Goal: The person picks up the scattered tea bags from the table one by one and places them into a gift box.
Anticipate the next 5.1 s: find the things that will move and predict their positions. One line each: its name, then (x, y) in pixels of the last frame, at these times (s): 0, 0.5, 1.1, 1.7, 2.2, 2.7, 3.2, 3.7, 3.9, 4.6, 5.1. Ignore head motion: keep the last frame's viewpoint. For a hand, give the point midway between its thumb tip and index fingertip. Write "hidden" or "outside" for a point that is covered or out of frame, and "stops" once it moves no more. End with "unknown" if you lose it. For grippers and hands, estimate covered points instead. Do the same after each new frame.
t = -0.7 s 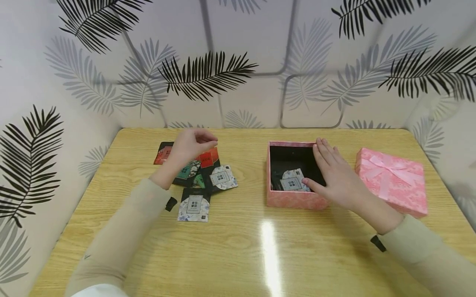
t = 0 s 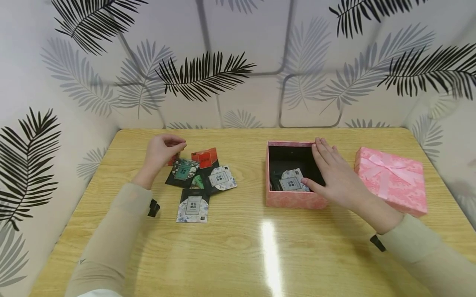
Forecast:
black tea bag with red floral print: (167, 154) (167, 154) (167, 154) (168, 153) (168, 153) (168, 153) (165, 153) (163, 152) (162, 153) (162, 149) (177, 143)
left hand: (191, 143) (180, 143) (170, 143) (171, 145) (173, 147) (174, 148) (172, 148) (167, 146) (162, 147) (158, 144) (172, 138)

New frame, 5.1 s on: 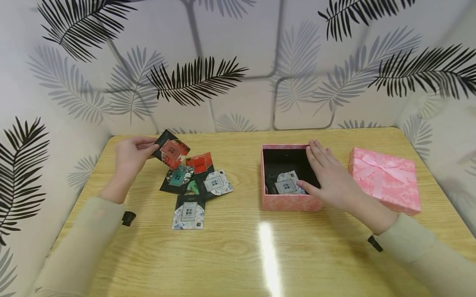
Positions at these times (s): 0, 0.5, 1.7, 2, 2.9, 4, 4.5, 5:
black tea bag with red floral print: (170, 149) (196, 144) (263, 147) (277, 155) (283, 171) (282, 183) stops
left hand: (165, 143) (189, 138) (251, 136) (265, 143) (282, 154) (284, 164) (281, 158) (250, 149)

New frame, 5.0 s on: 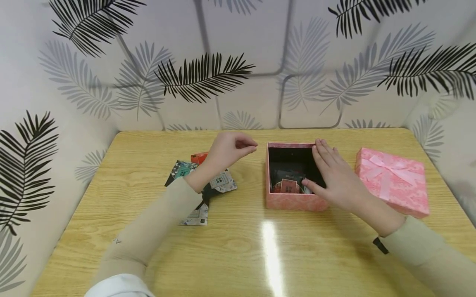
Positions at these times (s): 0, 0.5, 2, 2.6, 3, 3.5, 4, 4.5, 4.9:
left hand: (256, 147) (219, 145) (186, 161) (190, 165) (190, 165) (189, 166) (184, 161) (179, 157) (182, 152)

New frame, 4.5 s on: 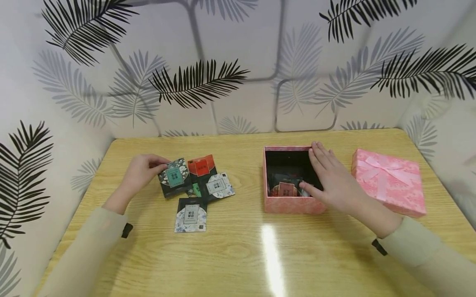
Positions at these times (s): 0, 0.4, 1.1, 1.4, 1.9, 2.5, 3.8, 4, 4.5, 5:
black tea bag with teal label: (175, 178) (178, 174) (202, 166) (216, 161) (241, 156) (274, 162) (290, 183) stops
left hand: (176, 163) (178, 158) (202, 150) (215, 145) (238, 140) (268, 145) (289, 168) (289, 168) (284, 160) (261, 149)

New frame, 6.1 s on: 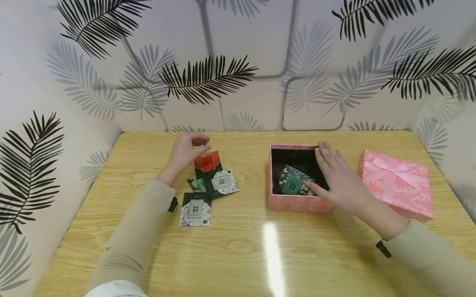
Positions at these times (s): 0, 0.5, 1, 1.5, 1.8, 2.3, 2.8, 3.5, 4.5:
bright red and black tea bag: (208, 166) (208, 166) (208, 166) (210, 166) (209, 164) (207, 161) (202, 156) (200, 154) (220, 149)
left hand: (213, 143) (211, 151) (209, 155) (211, 159) (211, 158) (209, 156) (203, 151) (197, 145) (216, 140)

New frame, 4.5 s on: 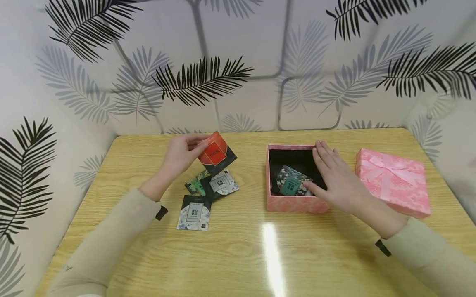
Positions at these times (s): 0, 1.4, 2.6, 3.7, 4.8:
bright red and black tea bag: (216, 153) (287, 162) (295, 176) (302, 182) (302, 182)
left hand: (212, 142) (282, 147) (292, 160) (276, 148) (229, 156)

